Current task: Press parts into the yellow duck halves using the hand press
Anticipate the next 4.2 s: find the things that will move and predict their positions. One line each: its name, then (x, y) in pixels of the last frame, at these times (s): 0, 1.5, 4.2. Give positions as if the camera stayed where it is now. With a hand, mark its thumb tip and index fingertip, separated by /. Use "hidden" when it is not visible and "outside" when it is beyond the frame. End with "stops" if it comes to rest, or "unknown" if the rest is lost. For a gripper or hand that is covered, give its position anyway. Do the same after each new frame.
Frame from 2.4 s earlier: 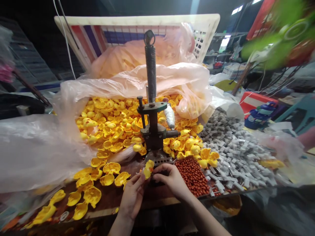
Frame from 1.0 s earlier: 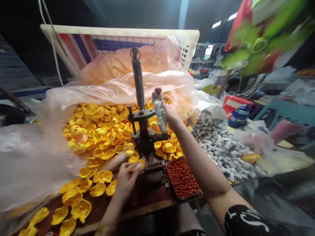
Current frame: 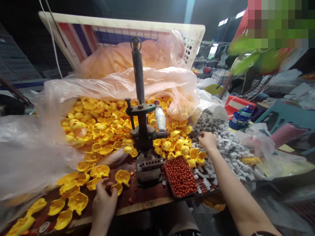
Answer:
yellow duck half: (120, 182) (133, 173) hidden
small grey-white plastic insert: (201, 135) (131, 175) hidden
left hand: (114, 184)/(109, 179) (133, 177)/(131, 173) unknown
right hand: (200, 138)/(201, 137) (175, 171)/(173, 174) (193, 140)/(195, 139)

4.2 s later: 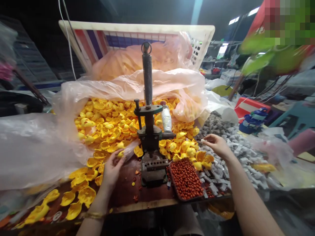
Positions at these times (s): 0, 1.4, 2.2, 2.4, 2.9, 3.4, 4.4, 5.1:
hand press lever with red knob: (166, 118) (166, 118) (166, 118) (166, 118) (181, 118) (167, 119) stops
yellow duck half: hidden (144, 170) (145, 158) (147, 157) (150, 158) hidden hidden hidden
yellow duck half: (138, 151) (138, 151) (138, 151) (138, 151) (138, 151) (138, 151) (149, 173) (141, 167)
small grey-white plastic insert: (204, 141) (142, 174) (145, 161) (149, 161) (149, 161) hidden hidden hidden
small grey-white plastic insert: hidden hidden hidden hidden hidden hidden (153, 183) (143, 175)
small red duck beak: hidden (168, 166) (151, 160) hidden hidden hidden hidden hidden
right hand: (199, 142)/(202, 141) (172, 171)/(169, 172) (157, 166)/(156, 168) (167, 144)/(167, 148) (176, 119)/(167, 117) (204, 136)/(203, 137) (156, 182)/(154, 187) (179, 170)/(174, 173)

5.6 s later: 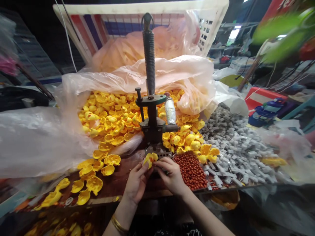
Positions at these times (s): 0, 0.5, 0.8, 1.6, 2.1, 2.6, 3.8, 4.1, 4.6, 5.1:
hand press lever with red knob: (170, 111) (170, 111) (170, 111) (171, 99) (170, 107) (170, 111) stops
yellow duck half: (150, 159) (149, 160) (149, 155) (156, 152) (140, 147) hidden hidden hidden hidden hidden
yellow duck half: hidden hidden hidden hidden hidden hidden (137, 166) (139, 167) (149, 167) (151, 173)
small grey-white plastic insert: (146, 165) (145, 166) (146, 158) (153, 154) (140, 153) hidden hidden hidden hidden hidden
small grey-white plastic insert: hidden hidden hidden hidden hidden hidden hidden (213, 129) (163, 173) (155, 180)
small red duck beak: (153, 162) (152, 163) (153, 155) hidden hidden hidden hidden hidden hidden hidden
left hand: (149, 162)/(149, 158) (148, 162)/(149, 159) (150, 159)/(149, 153) (154, 155)/(156, 155) (137, 159)/(139, 151) (115, 173)/(110, 171) (135, 170)/(130, 164) (137, 170)/(132, 162) (146, 170)/(145, 157) (147, 168)/(149, 156)
right hand: (156, 166)/(151, 165) (155, 166)/(150, 164) (156, 160)/(151, 160) (165, 85)/(165, 92) (174, 97)/(171, 97) (222, 133)/(220, 133) (215, 130)/(215, 129) (213, 128)/(214, 126) (168, 171)/(162, 171) (160, 181)/(150, 177)

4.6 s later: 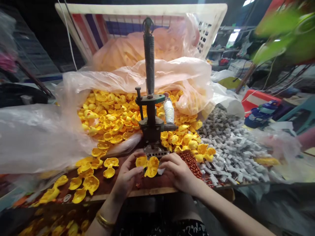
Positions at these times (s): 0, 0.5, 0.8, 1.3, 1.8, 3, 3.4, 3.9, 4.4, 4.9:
hand press lever with red knob: (169, 110) (169, 110) (169, 110) (169, 110) (169, 110) (184, 112) (169, 110) stops
yellow duck half: (148, 165) (149, 170) (145, 165) (148, 165) (148, 165) (153, 149) hidden hidden hidden hidden
yellow duck half: (110, 167) (110, 167) (110, 167) (110, 167) (110, 167) (110, 167) (112, 165) (114, 163) (148, 165) (150, 169)
small grey-white plastic insert: (160, 170) (152, 177) (143, 170) (145, 168) (145, 168) (151, 152) hidden hidden hidden hidden
small grey-white plastic insert: hidden hidden hidden hidden hidden hidden hidden hidden (170, 163) (161, 178)
left hand: (144, 167)/(144, 155) (145, 165)/(147, 153) (147, 172)/(146, 166) (146, 167)/(147, 165) (145, 167)/(147, 164) (153, 153)/(153, 154) unknown
right hand: (166, 168)/(160, 168) (158, 178)/(148, 174) (173, 163)/(170, 165) (162, 169)/(159, 169) (155, 171)/(153, 171) (183, 94)/(175, 98) (185, 98)/(181, 102) (202, 129)/(204, 130) (172, 166)/(169, 160) (171, 176)/(157, 178)

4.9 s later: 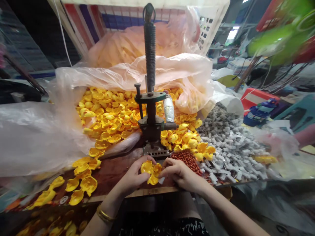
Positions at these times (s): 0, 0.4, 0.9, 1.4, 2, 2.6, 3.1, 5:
yellow duck half: (151, 171) (152, 169) (150, 164) (154, 160) (139, 159) (146, 162) (147, 160) hidden
yellow duck half: (84, 189) (84, 189) (84, 189) (84, 189) (84, 189) (84, 189) (84, 189) (104, 181)
small grey-white plastic insert: (161, 179) (160, 178) (158, 171) (156, 168) (137, 164) (143, 167) (144, 163) hidden
left hand: (148, 177)/(154, 166) (149, 175)/(154, 165) (147, 171)/(152, 160) (155, 171)/(148, 153) (142, 166)/(141, 164) (145, 165)/(146, 163) (146, 162)/(148, 159) (106, 181)/(106, 181)
right hand: (171, 177)/(157, 179) (165, 175)/(156, 180) (164, 169)/(156, 171) (157, 165)/(158, 160) (177, 158)/(175, 159) (155, 167)/(152, 167) (154, 162)/(155, 165) (195, 128)/(198, 128)

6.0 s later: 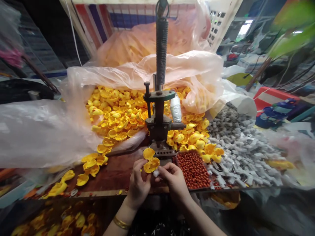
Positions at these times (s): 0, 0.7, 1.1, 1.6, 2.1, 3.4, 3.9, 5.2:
hand press lever with red knob: (176, 109) (176, 109) (176, 109) (176, 109) (176, 109) (199, 109) (175, 109) (175, 109)
yellow duck half: (151, 161) (146, 156) (146, 157) (153, 159) (153, 159) (158, 149) (128, 162) hidden
yellow duck half: (87, 176) (87, 176) (87, 176) (87, 176) (87, 176) (87, 176) (87, 176) (131, 160)
small grey-white plastic insert: (157, 174) (148, 164) (143, 161) (150, 163) (150, 163) (156, 151) hidden hidden
left hand: (148, 170)/(147, 161) (149, 167)/(150, 159) (149, 164)/(145, 157) (153, 164)/(152, 159) (153, 164)/(152, 160) (158, 152)/(160, 151) (124, 162)/(122, 165) (136, 166)/(132, 157)
right hand: (158, 167)/(161, 172) (180, 161)/(179, 163) (183, 165)/(181, 166) (160, 167)/(157, 166) (160, 167)/(158, 167) (202, 98)/(195, 102) (204, 105)/(197, 106) (215, 126)/(215, 126)

